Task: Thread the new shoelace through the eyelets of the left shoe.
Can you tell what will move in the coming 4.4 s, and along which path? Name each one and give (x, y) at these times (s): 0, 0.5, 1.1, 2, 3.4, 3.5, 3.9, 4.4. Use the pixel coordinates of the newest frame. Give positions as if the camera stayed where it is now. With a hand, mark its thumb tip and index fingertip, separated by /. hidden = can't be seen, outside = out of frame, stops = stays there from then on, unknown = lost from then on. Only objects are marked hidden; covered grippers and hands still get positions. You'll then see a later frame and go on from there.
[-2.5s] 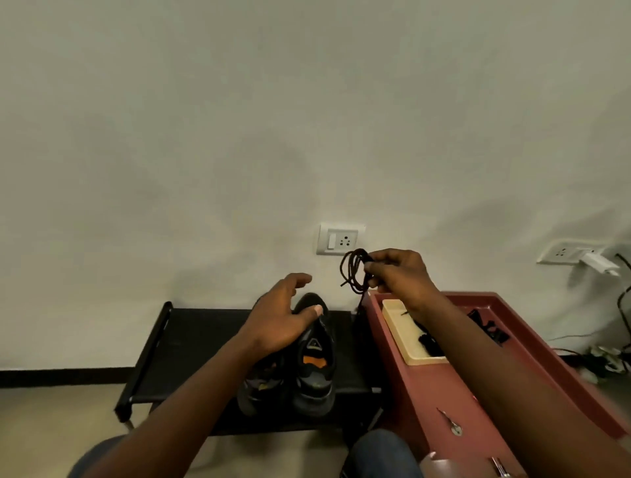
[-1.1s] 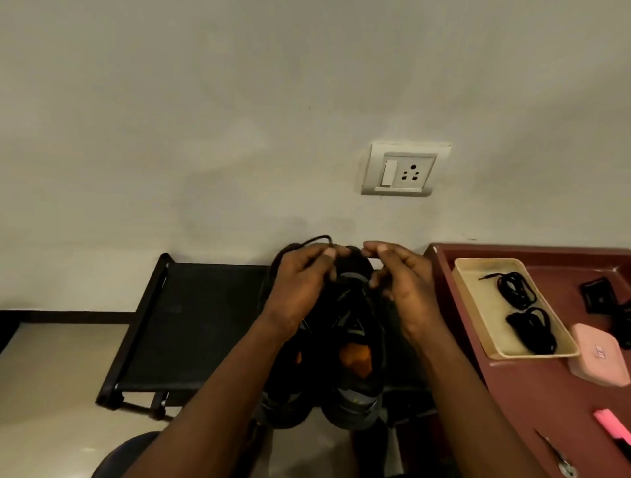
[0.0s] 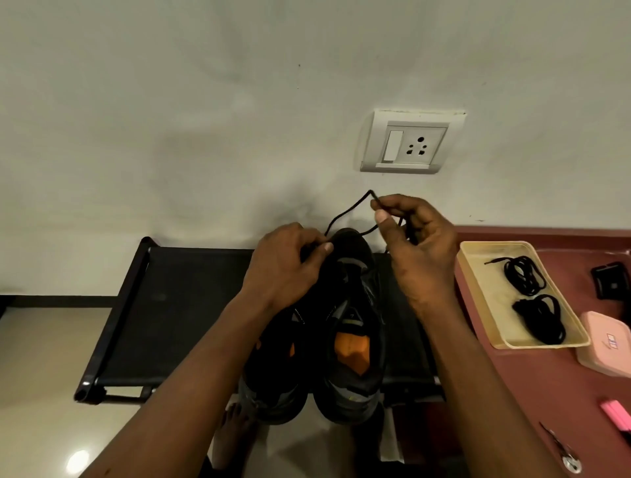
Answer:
black shoelace: (367, 195) (315, 236) (349, 238) (348, 260) (343, 263) stops
left hand: (330, 244)/(331, 248) (294, 205)/(301, 215) (331, 253)/(329, 257) (325, 261)/(329, 259) (329, 266)/(329, 267) (331, 264)/(330, 264) (334, 257)/(335, 254) (334, 261)/(336, 259)
right hand: (384, 212)/(387, 201) (328, 275)/(340, 253) (387, 237)/(389, 234) (365, 265)/(358, 263) (359, 264)/(350, 251) (355, 270)/(350, 259) (351, 272)/(345, 262) (352, 272)/(346, 264)

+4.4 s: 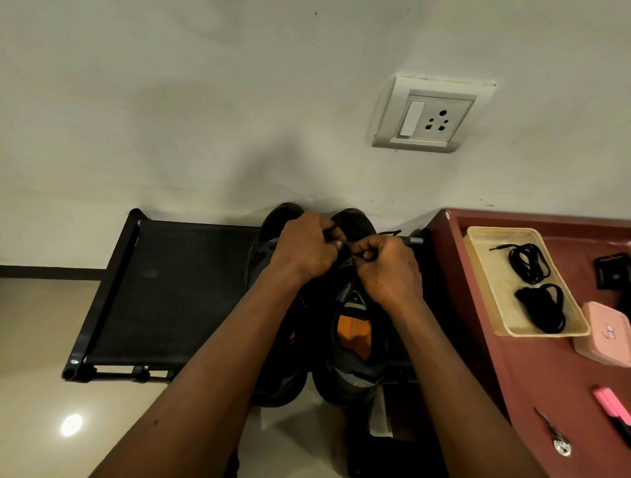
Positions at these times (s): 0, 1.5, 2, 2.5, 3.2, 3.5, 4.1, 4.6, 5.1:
black shoelace: (348, 248) (366, 263) (423, 278) (418, 312) (365, 210) (346, 228) (371, 249) stops
left hand: (338, 241)/(341, 240) (356, 283)/(330, 216) (358, 287)/(336, 226) (367, 287)/(344, 241) (344, 194)/(362, 189) (322, 184)/(345, 184) (357, 245)/(356, 245) (356, 253)/(359, 250) (357, 260)/(363, 256)
right hand: (356, 254)/(351, 245) (372, 267)/(364, 270) (434, 286)/(429, 298) (440, 275)/(431, 271) (433, 260)/(441, 237) (414, 246)/(403, 238) (380, 254)/(381, 238) (377, 250)/(383, 245) (376, 253)/(382, 248)

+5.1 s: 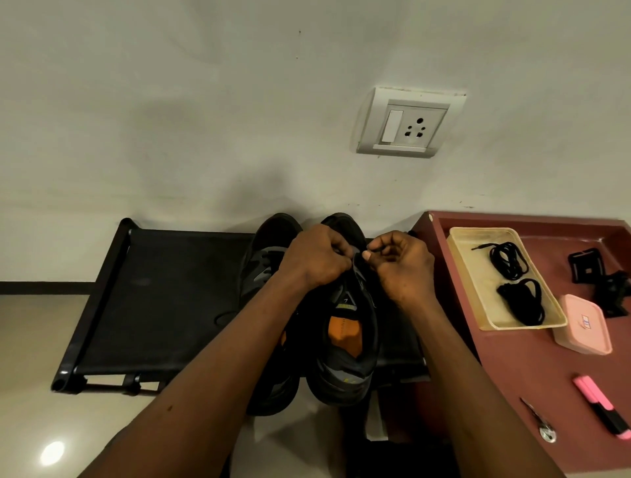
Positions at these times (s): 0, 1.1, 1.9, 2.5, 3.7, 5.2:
black shoelace: (359, 254) (359, 253) (358, 258) (358, 257) (353, 219) (366, 234)
black sneaker with orange insole: (343, 311) (343, 311) (344, 311) (345, 311) (343, 310) (344, 294)
left hand: (346, 261)/(352, 257) (349, 250)/(347, 251) (351, 257)/(349, 256) (348, 247)/(346, 250) (340, 207)/(341, 211) (408, 350)/(335, 263)
right hand: (364, 254)/(369, 249) (364, 254)/(362, 249) (353, 264)/(368, 244) (356, 261)/(368, 274) (368, 227)/(365, 219) (374, 208)/(371, 208)

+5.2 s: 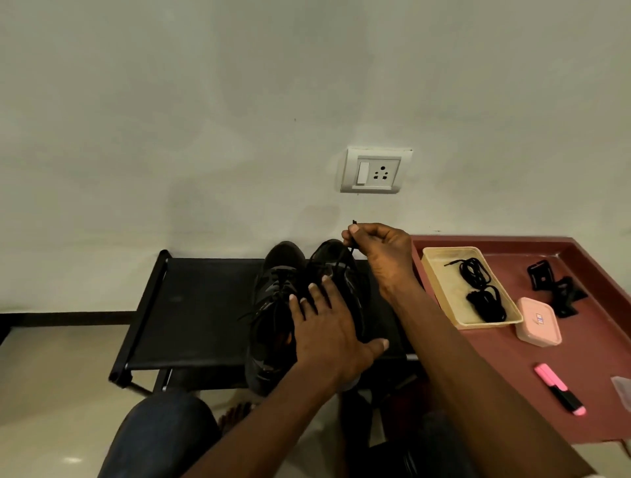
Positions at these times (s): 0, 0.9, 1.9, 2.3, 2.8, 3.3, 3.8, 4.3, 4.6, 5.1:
black shoelace: (347, 248) (381, 223) (509, 124) (386, 162) (343, 237) (348, 217) (374, 195) (443, 30) outside (427, 0)
black sneaker with orange insole: (336, 301) (341, 324) (377, 395) (372, 368) stops
left hand: (385, 337)/(327, 273) (366, 349)/(346, 287) (364, 288)/(332, 261) (351, 239)/(355, 251) (343, 209)/(342, 230) (346, 167)/(349, 189) (367, 168)/(360, 191) outside outside outside
right hand: (352, 229)/(350, 230) (399, 111)/(399, 126) outside outside (331, 290)/(329, 298) (329, 295)/(329, 303) (400, 140)/(393, 142) unknown

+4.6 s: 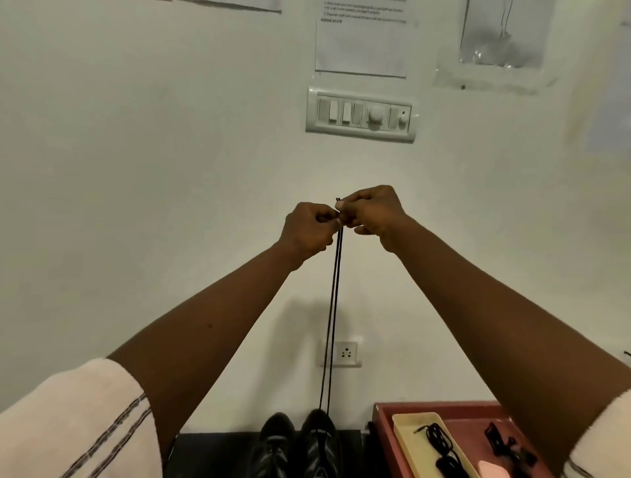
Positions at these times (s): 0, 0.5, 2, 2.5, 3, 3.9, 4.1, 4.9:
black shoelace: (333, 301) (330, 305) (322, 443) (328, 441) (333, 441) (346, 428) (360, 420) (339, 436)
black sneaker with orange insole: (319, 453) (319, 453) (318, 473) (321, 475) (325, 477) (322, 477) stops
left hand: (342, 220)/(341, 225) (318, 212)/(321, 217) (313, 436)/(314, 435) (320, 437)/(320, 436) (326, 436)/(326, 439) (326, 438)/(323, 431) (326, 438)/(323, 434) (331, 443)/(319, 421)
right hand: (337, 208)/(339, 209) (355, 207)/(356, 209) (336, 449)/(327, 444) (326, 445)/(330, 440) (340, 447)/(334, 438) (357, 416)/(354, 419) (387, 403)/(384, 403) (342, 434)/(338, 433)

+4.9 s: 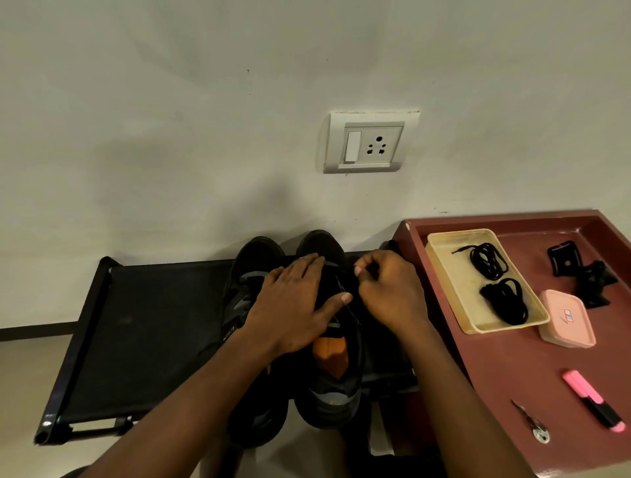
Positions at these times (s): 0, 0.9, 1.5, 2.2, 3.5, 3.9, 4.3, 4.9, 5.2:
black shoelace: (355, 274) (348, 276) (372, 276) (355, 270) (346, 275) (354, 268) (336, 238) (325, 230) (322, 258)
black sneaker with orange insole: (328, 330) (328, 330) (329, 331) (328, 330) (343, 328) stops
left hand: (345, 291)/(323, 253) (347, 291)/(324, 256) (350, 289)/(324, 255) (349, 290)/(324, 256) (347, 289)/(330, 257) (346, 288)/(325, 257) (334, 275)/(337, 241) (259, 227)/(270, 222) (302, 251)/(313, 242)
right hand: (358, 270)/(353, 271) (351, 278)/(346, 272) (412, 238)/(403, 232) (360, 263)/(355, 265) (347, 275)/(351, 269) (358, 240)/(358, 270) (348, 229)/(328, 223) (384, 239)/(379, 236) (332, 258)/(326, 219)

